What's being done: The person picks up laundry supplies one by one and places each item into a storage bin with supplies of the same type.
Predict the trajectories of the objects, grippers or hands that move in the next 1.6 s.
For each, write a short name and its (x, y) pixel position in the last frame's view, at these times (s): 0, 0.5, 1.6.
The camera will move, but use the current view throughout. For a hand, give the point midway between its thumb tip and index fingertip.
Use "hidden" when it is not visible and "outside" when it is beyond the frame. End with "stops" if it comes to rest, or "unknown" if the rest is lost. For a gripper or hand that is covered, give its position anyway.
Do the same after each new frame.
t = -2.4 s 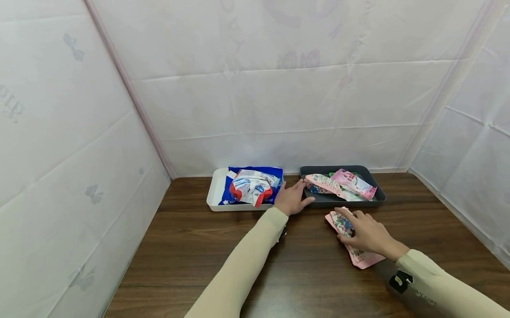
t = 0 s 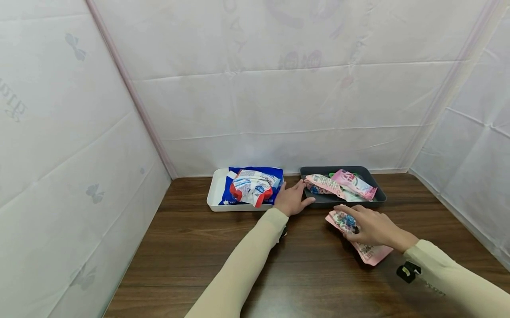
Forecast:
pale pink floral detergent pouch: (359, 235) (359, 231) (362, 218)
right hand: (334, 222) (335, 218) (345, 215)

